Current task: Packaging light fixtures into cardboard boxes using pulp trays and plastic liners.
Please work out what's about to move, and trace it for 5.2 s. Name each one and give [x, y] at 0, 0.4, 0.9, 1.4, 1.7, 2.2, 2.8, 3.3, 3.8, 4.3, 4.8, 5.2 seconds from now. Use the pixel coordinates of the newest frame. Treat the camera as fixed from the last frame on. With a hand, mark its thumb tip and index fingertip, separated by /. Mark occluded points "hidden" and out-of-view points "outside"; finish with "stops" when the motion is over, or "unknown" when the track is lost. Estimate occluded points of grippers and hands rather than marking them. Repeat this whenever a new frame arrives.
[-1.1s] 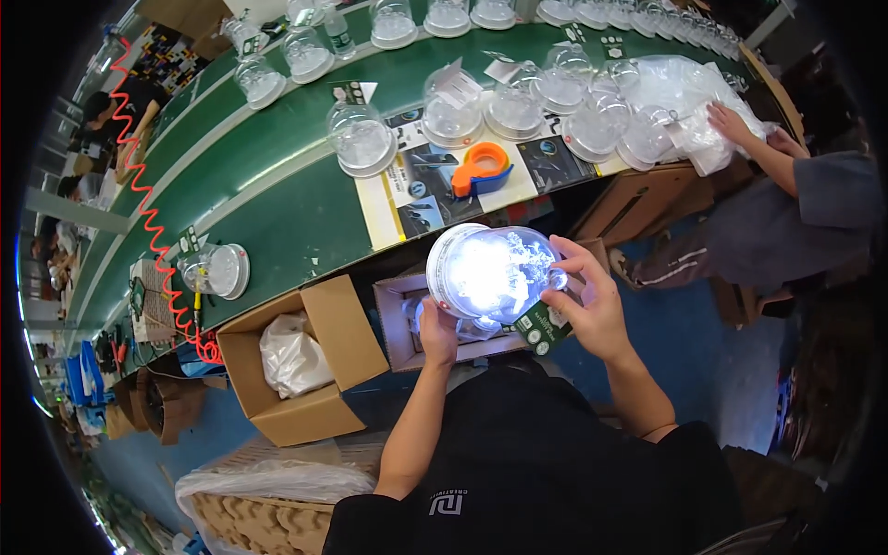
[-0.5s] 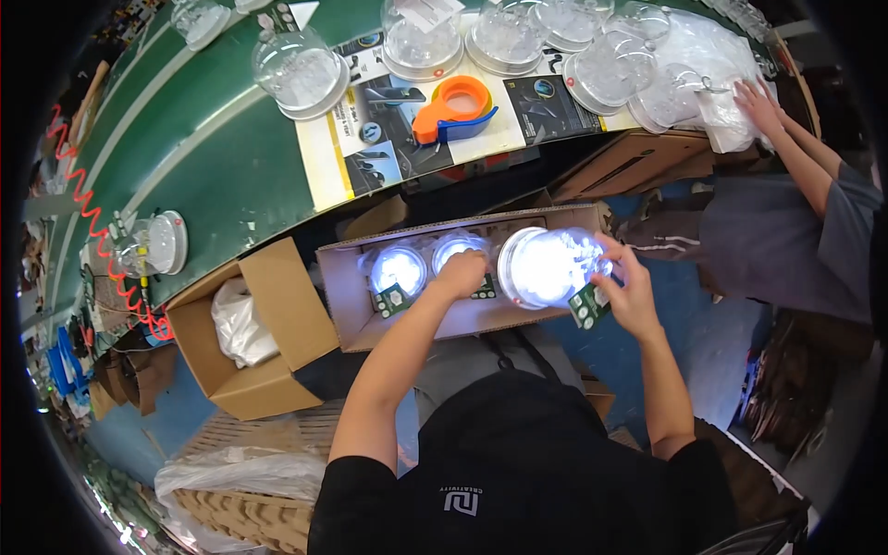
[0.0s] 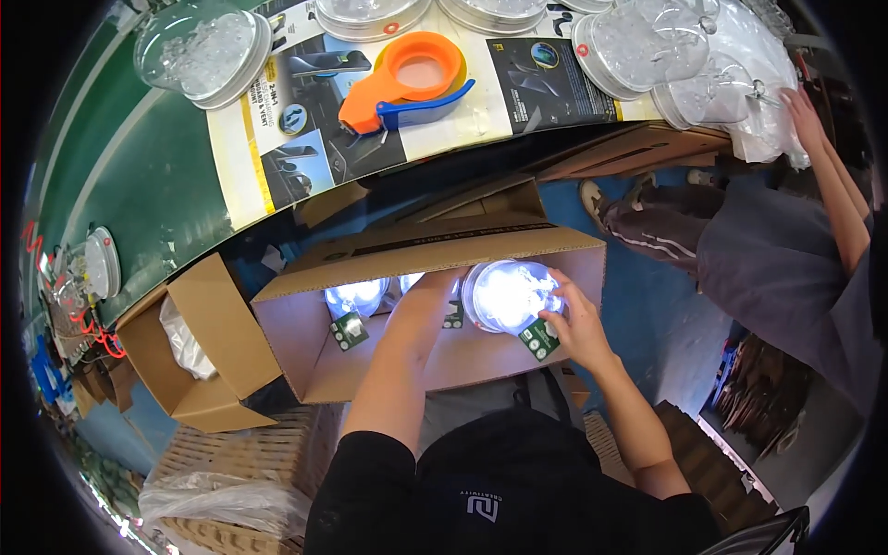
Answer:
lit clear dome lamp with green tag: [509, 296] [507, 286] [499, 262] [494, 255] [499, 262] [496, 258] [504, 254] [496, 255] [505, 261] [507, 265] [507, 257] [515, 263]
long open cardboard box: [433, 312] [433, 312] [433, 312] [433, 312] [433, 312] [433, 312] [433, 312] [433, 312] [433, 312] [436, 292] [436, 277] [446, 281]
lit clear dome lamp with green tag: [427, 282] [417, 280] [428, 267] [428, 267] [428, 267] [428, 267] [428, 267] [428, 267] [428, 267] [428, 267] [437, 267] [445, 278]
left hand: [471, 271]/[473, 261] [467, 250]/[470, 239] [475, 238]/[482, 223] [491, 307]/[478, 295] [499, 313]/[487, 304] [489, 324]/[483, 304] [354, 354]/[354, 336] [320, 360]/[306, 338] [353, 312]/[323, 279] [288, 344]/[252, 328] [290, 318]/[288, 310] [294, 333]/[291, 326]
right hand: [545, 310]/[553, 283] [555, 296]/[560, 262] [526, 275]/[532, 244] [522, 264]/[530, 235] [526, 271]/[526, 246] [508, 278]/[499, 264] [502, 274]/[498, 242] [517, 284]/[524, 250] [523, 287]/[533, 259] [575, 300]/[592, 283] [502, 318]/[487, 316] [487, 347]/[477, 337]

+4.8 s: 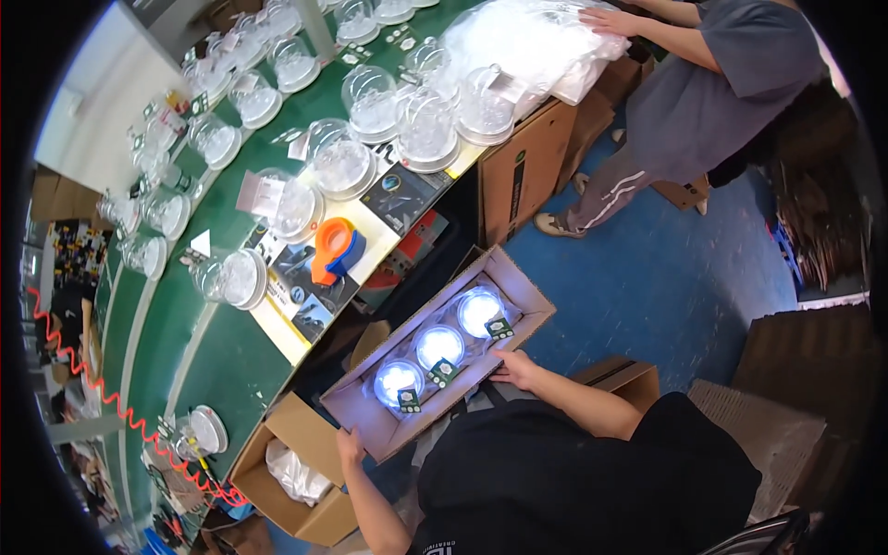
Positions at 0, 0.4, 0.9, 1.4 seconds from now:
lit clear dome lamp with green tag: [481, 312] [484, 312] [567, 271] [602, 249]
long open cardboard box: [438, 354] [444, 352] [520, 297] [560, 275]
lit clear dome lamp with green tag: [440, 348] [446, 351] [517, 298] [558, 279]
left hand: [356, 427]/[355, 425] [359, 431]/[358, 431] [420, 348]/[414, 350] [421, 438]/[422, 435]
right hand: [490, 351]/[488, 358] [489, 375]/[482, 373] [584, 322]/[572, 323] [625, 282]/[615, 287]

